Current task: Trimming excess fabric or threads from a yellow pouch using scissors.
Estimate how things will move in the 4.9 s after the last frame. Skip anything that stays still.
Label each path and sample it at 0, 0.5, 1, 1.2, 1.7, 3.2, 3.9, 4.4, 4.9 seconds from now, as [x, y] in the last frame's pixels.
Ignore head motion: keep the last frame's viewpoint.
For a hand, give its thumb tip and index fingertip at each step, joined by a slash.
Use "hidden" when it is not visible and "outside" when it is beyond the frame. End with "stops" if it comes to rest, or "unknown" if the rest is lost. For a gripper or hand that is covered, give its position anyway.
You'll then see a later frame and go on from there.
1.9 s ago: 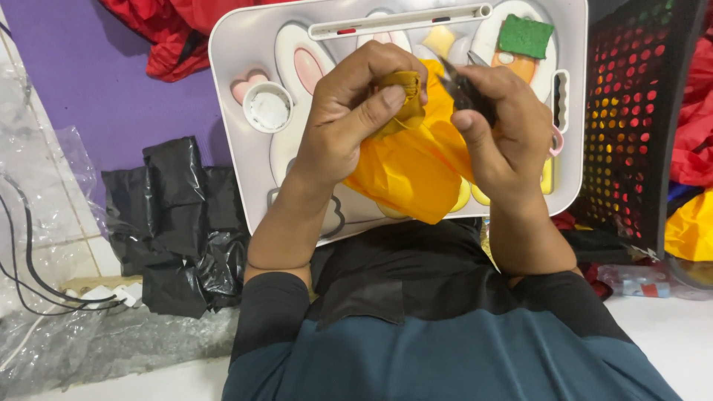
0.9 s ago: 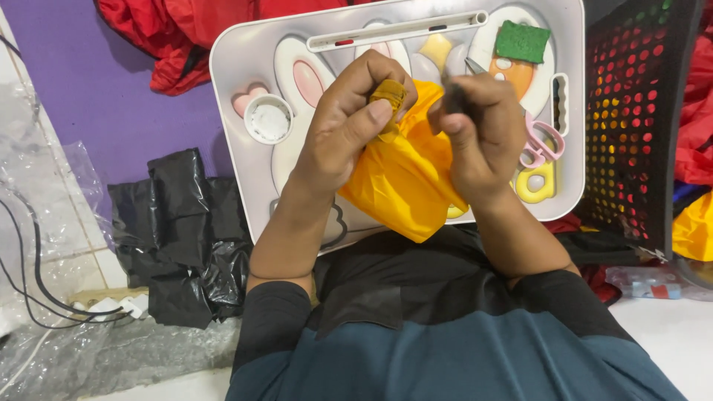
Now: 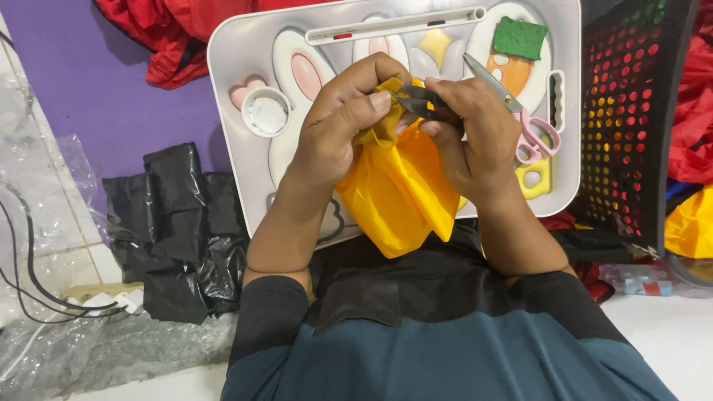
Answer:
yellow fabric pouch: [399, 184] [389, 184] [398, 174] [395, 173] [392, 178] [387, 175] [395, 167] [394, 167] [403, 159]
black thread snips: [430, 105] [432, 102] [476, 93] [461, 98] [428, 108] [450, 102] [435, 102] [434, 106] [479, 109]
left hand: [387, 99]/[407, 104] [381, 97]/[403, 98] [388, 93]/[397, 90] [398, 101]/[404, 93] [405, 113]/[409, 105] [402, 106]/[410, 101] [397, 97]/[405, 91] [393, 97]/[400, 84] [407, 109]/[409, 92]
right hand: [425, 120]/[432, 85] [426, 122]/[429, 85] [470, 113]/[476, 70] [453, 118]/[462, 75] [431, 124]/[438, 86] [440, 127]/[454, 82] [428, 121]/[437, 90] [432, 123]/[441, 92] [441, 126]/[460, 66]

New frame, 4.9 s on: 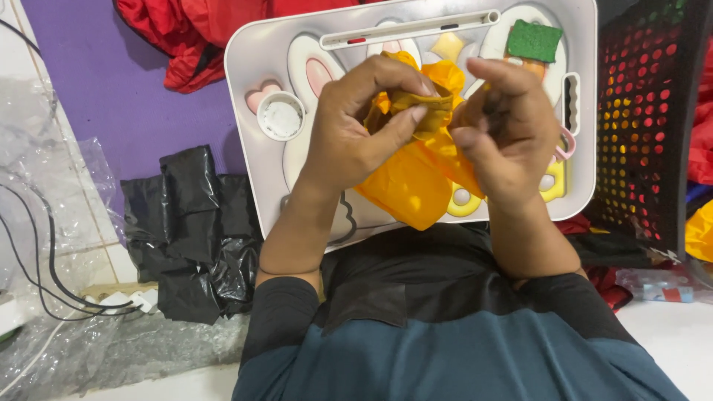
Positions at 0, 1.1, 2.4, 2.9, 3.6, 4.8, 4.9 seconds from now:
yellow fabric pouch: [417, 158] [424, 146] [435, 121] [430, 124] [418, 122] [405, 129] [407, 135]
black thread snips: [494, 108] [500, 116] [505, 124] [485, 99] [459, 108] [441, 141] [459, 138]
left hand: [421, 109]/[423, 92] [435, 101]/[430, 99] [442, 127]/[438, 115] [424, 101]/[412, 92] [423, 105]/[414, 97] [412, 81]/[412, 76] [417, 87]/[422, 69]
right hand: [455, 125]/[474, 66] [451, 113]/[468, 105] [468, 103]/[485, 102] [478, 114]/[478, 79] [450, 126]/[457, 95] [430, 115]/[427, 116] [432, 117]/[442, 115]

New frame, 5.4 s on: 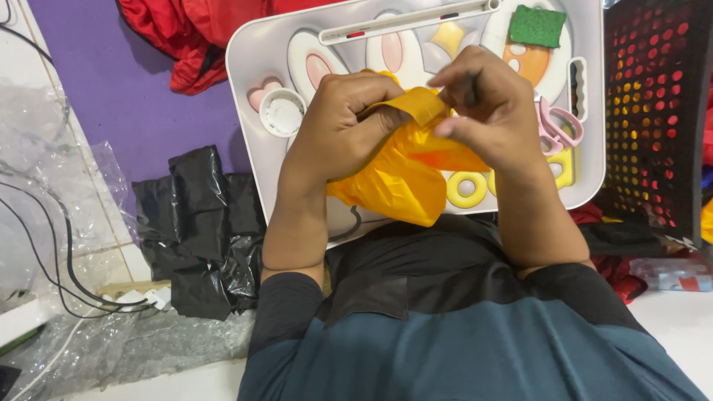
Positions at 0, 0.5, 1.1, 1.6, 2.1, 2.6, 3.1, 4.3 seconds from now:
yellow fabric pouch: [403, 158] [414, 163] [405, 155] [423, 125] [432, 137] [406, 146] [395, 152] [416, 174]
black thread snips: [472, 91] [505, 82] [548, 108] [517, 144] [532, 138] [580, 97] [508, 86] [510, 97]
left hand: [407, 109]/[404, 121] [436, 115]/[427, 108] [395, 99]/[409, 91] [390, 97]/[388, 107] [406, 129]/[389, 114] [340, 100]/[334, 131] [336, 118]/[326, 129] [368, 183]/[373, 179]
right hand: [435, 131]/[436, 84] [462, 83]/[466, 96] [506, 102]/[485, 88] [484, 103]/[497, 111] [480, 132]/[488, 115] [517, 91]/[509, 83] [467, 86]/[453, 71] [499, 118]/[505, 96]

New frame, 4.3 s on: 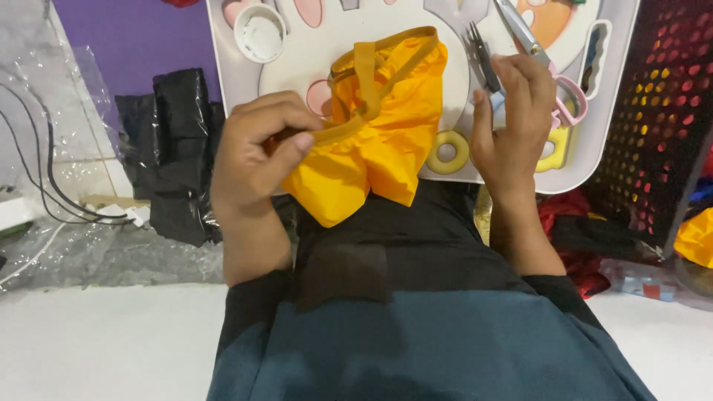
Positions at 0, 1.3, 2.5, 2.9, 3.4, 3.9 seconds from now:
yellow fabric pouch: [370, 134] [366, 129] [378, 144] [399, 140] [400, 136] [397, 129]
left hand: [312, 135]/[325, 132] [308, 101]/[304, 99] [355, 132]/[353, 136] [326, 123]/[326, 133] [319, 124]/[319, 134] [325, 118]/[330, 111]
right hand: [484, 87]/[494, 62] [448, 96]/[448, 101] [405, 127]/[402, 99] [474, 97]/[476, 103] [487, 86]/[488, 88] [470, 79]/[480, 80]

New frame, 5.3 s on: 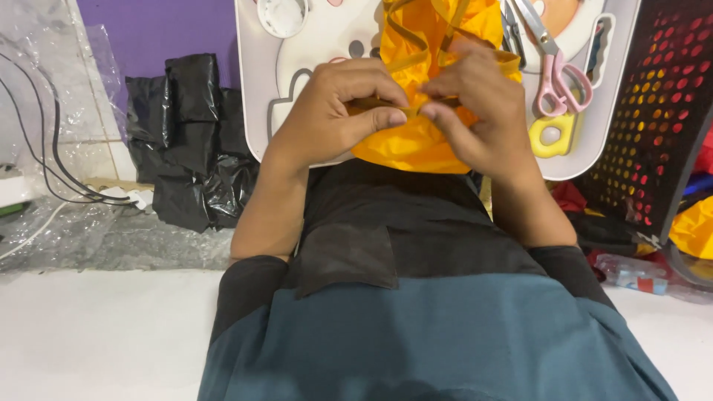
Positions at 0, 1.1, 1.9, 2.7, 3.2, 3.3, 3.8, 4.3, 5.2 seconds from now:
yellow fabric pouch: [426, 89] [368, 101] [403, 96] [409, 101] [375, 87] [370, 88] [390, 104] [393, 104] [401, 104]
left hand: [411, 117]/[408, 118] [241, 115]/[249, 132] [363, 83]/[346, 101] [386, 96]/[375, 92] [278, 83]/[294, 91] [277, 87]/[292, 96] [342, 113]/[331, 132] [408, 120]/[395, 132] [362, 103]/[351, 112]
right hand: [425, 104]/[423, 94] [461, 96]/[447, 69] [485, 85]/[487, 95] [456, 122]/[464, 115] [493, 85]/[493, 96] [493, 83]/[493, 96] [503, 92]/[491, 96] [413, 121]/[418, 124] [493, 93]/[489, 103]

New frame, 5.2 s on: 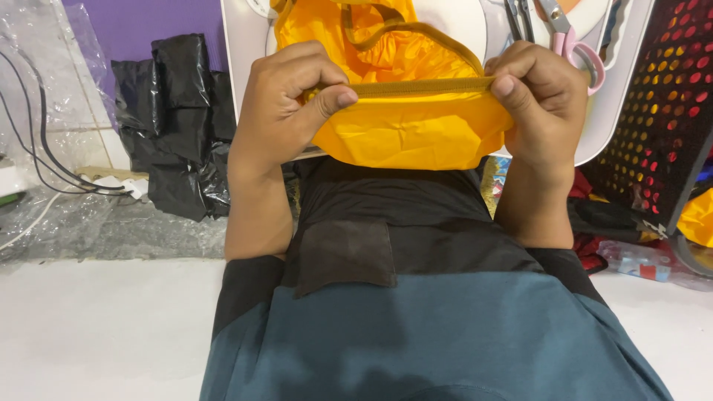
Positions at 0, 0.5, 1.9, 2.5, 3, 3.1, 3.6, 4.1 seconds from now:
left hand: [355, 92]/[345, 101] [379, 112]/[376, 103] [370, 91]/[365, 107] [356, 99]/[342, 107] [360, 101]/[361, 91] [362, 89]/[367, 91] [307, 77]/[322, 89] [386, 108]/[373, 104]
right hand: [499, 78]/[495, 88] [445, 88]/[452, 82] [434, 97]/[436, 106] [488, 74]/[486, 82] [475, 81]/[476, 81] [450, 96]/[463, 94] [516, 87]/[513, 95] [482, 59]/[479, 75]

